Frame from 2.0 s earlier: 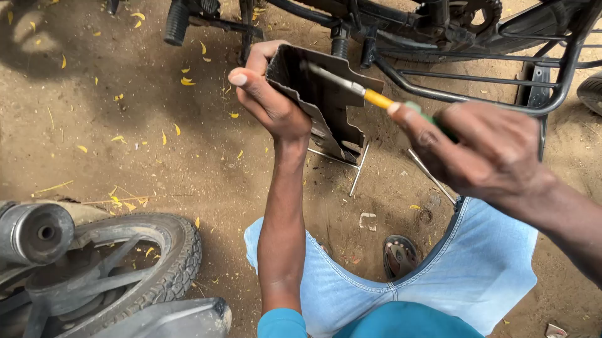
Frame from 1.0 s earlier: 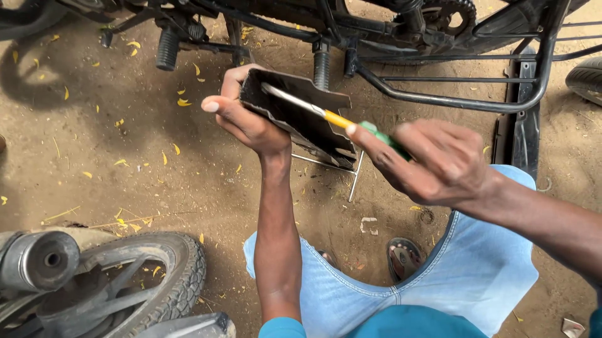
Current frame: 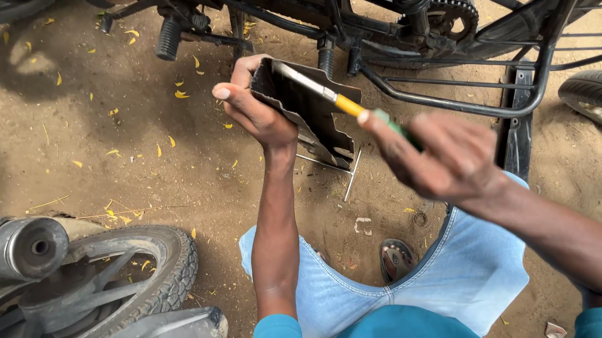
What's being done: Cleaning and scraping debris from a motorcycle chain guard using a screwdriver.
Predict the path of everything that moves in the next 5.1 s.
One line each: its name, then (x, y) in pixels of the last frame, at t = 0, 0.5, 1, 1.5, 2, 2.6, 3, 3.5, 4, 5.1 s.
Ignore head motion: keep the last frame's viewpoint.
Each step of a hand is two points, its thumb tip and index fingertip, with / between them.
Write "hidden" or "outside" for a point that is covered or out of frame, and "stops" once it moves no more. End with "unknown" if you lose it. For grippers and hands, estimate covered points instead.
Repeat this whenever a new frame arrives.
black metal chain guard half: (310, 108) (309, 109) (305, 110) (308, 110) (299, 110) (296, 109) stops
green and yellow screwdriver: (352, 108) (384, 110) (304, 50) (318, 31) (318, 44) (363, 104) (387, 108) (385, 113) (391, 120) (416, 106)
left hand: (220, 94)/(276, 74) (227, 92)/(282, 72) (227, 88)/(286, 67) (233, 88)/(288, 69) (219, 91)/(276, 70) (215, 94)/(269, 70) (216, 91)/(270, 71) (215, 94)/(268, 73) (214, 93)/(265, 72) (209, 98)/(262, 78)
right hand: (380, 140)/(365, 123) (432, 140)/(401, 109) (362, 47)/(317, 23) (377, 55)/(376, 18) (406, 5)/(344, 9) (399, 121)/(368, 109) (413, 131)/(392, 121) (412, 139)/(397, 122) (426, 138)/(408, 126) (438, 132)/(425, 115)

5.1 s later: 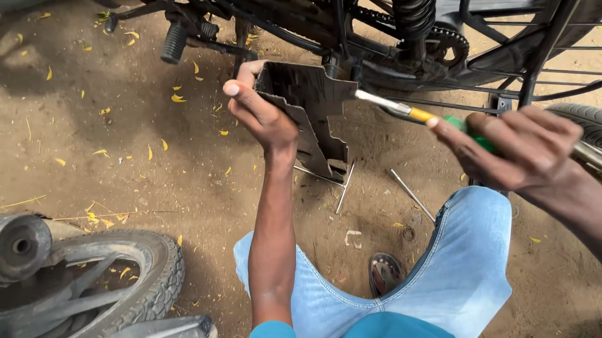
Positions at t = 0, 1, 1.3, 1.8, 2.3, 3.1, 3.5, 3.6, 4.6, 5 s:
black metal chain guard half: (308, 115) (309, 117) (307, 116) (309, 115) (311, 111) hidden hidden hidden (323, 123) (321, 132)
green and yellow screwdriver: (422, 115) (428, 113) (417, 118) (421, 117) (419, 127) (403, 113) (394, 124) (396, 124) (384, 118) (391, 126)
left hand: (227, 92)/(276, 79) (228, 95)/(276, 84) (225, 95)/(273, 86) (227, 95)/(276, 84) (237, 87)/(266, 69) unknown
right hand: (441, 141)/(431, 124) (451, 131)/(434, 122) (445, 136)/(432, 122) (449, 131)/(432, 125) (447, 137)/(427, 132) (420, 136)/(413, 122) (416, 138)/(404, 128) (415, 139)/(406, 128) (413, 129)/(399, 121) (423, 136)/(412, 133)

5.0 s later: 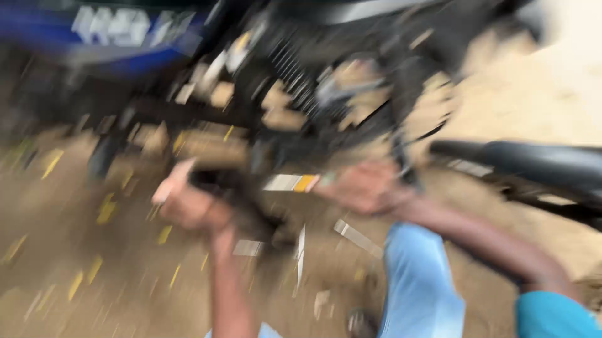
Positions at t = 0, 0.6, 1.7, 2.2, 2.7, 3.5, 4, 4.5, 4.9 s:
green and yellow screwdriver: (305, 183) (315, 184) (324, 170) (316, 171) (291, 170) (280, 187) (279, 183) stops
left hand: (186, 179)/(189, 169) (168, 185)/(211, 173) (161, 186)/(203, 167) (170, 184)/(211, 165) (169, 185)/(212, 164) (159, 192)/(207, 168) stops
right hand: (333, 184)/(322, 185) (335, 197)/(323, 189) (341, 176)/(330, 172) (337, 181)/(324, 178) (315, 182)/(299, 180) (305, 200)/(291, 193) (303, 197)/(288, 189) stops

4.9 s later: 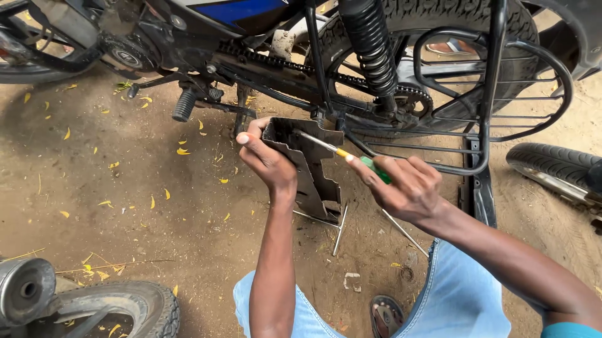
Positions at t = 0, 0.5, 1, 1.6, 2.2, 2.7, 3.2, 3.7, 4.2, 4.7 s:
black metal chain guard half: (307, 166) (307, 168) (303, 168) (306, 165) (303, 164) (300, 159) (298, 157) stops
green and yellow screwdriver: (343, 154) (337, 153) (335, 165) (335, 161) (322, 169) (319, 162) (320, 168) (317, 176) (314, 171) (317, 180)
left hand: (239, 136)/(279, 124) (243, 139)/(282, 126) (236, 137)/(278, 128) (233, 136)/(276, 128) (229, 132)/(277, 127) stops
right hand: (364, 171)/(353, 160) (356, 172)/(345, 159) (357, 186)/(340, 170) (358, 182)/(342, 167) (344, 186)/(329, 170) (340, 187)/(330, 164) (345, 194)/(329, 174) (344, 197)/(324, 179) (335, 196)/(321, 178) (338, 200)/(322, 181)

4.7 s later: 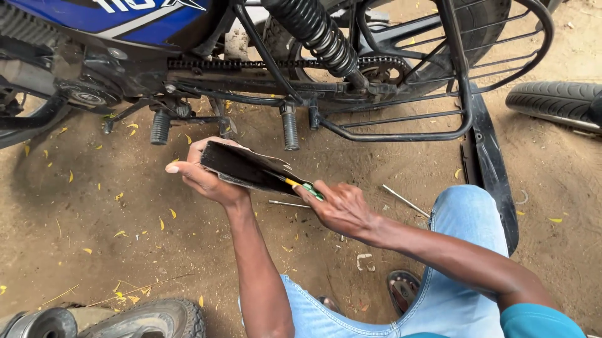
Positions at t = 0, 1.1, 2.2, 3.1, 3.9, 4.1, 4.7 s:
black metal chain guard half: (252, 167) (253, 167) (263, 173) (260, 175) stops
green and yellow screwdriver: (292, 182) (299, 179) (309, 170) (314, 162) (320, 152) (323, 148) (329, 149)
left hand: (167, 169)/(222, 147) (171, 167)/(222, 147) (170, 168)/(219, 145) (175, 166)/(221, 149) (183, 162)/(216, 146) stops
right hand: (317, 197)/(296, 183) (332, 194)/(305, 183) (332, 188)/(314, 177) (334, 173)/(319, 162) (339, 163)/(324, 153) (338, 164)/(325, 153) (348, 156)/(332, 147)

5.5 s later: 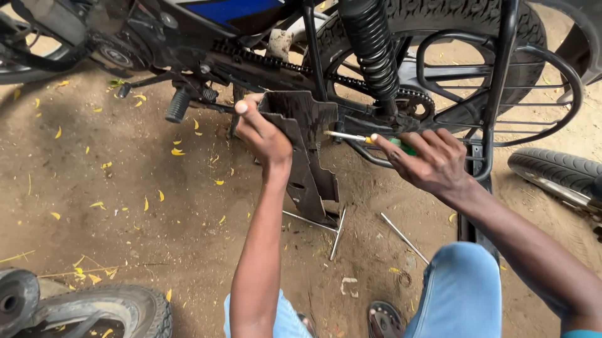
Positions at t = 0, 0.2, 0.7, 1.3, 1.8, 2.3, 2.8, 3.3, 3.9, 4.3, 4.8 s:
black metal chain guard half: (303, 155) (311, 141) (318, 123) (320, 128) (344, 117) (372, 105) (404, 91) (359, 112) (354, 121) stops
green and yellow screwdriver: (370, 140) (377, 125) (380, 110) (379, 133) (347, 111) (392, 103) (447, 93) (405, 100) (410, 94) (397, 106) (401, 120)
left hand: (241, 105)/(272, 103) (250, 78)/(281, 85) (260, 59)/(290, 73) (282, 64)/(287, 55) (512, 34)/(520, 34) outside outside/(395, 23) (311, 39)/(332, 59) (310, 42)/(330, 55) (306, 50)/(323, 60) (307, 59)/(327, 61)
right hand: (387, 150)/(375, 139) (392, 137)/(381, 123) (393, 125)/(383, 111) (392, 147)/(384, 132) (348, 123)/(348, 105) (351, 124)/(352, 110) (459, 114)/(459, 92) (422, 113)/(416, 95) (423, 108)/(415, 93) (421, 111)/(407, 100) (421, 131)/(406, 119)

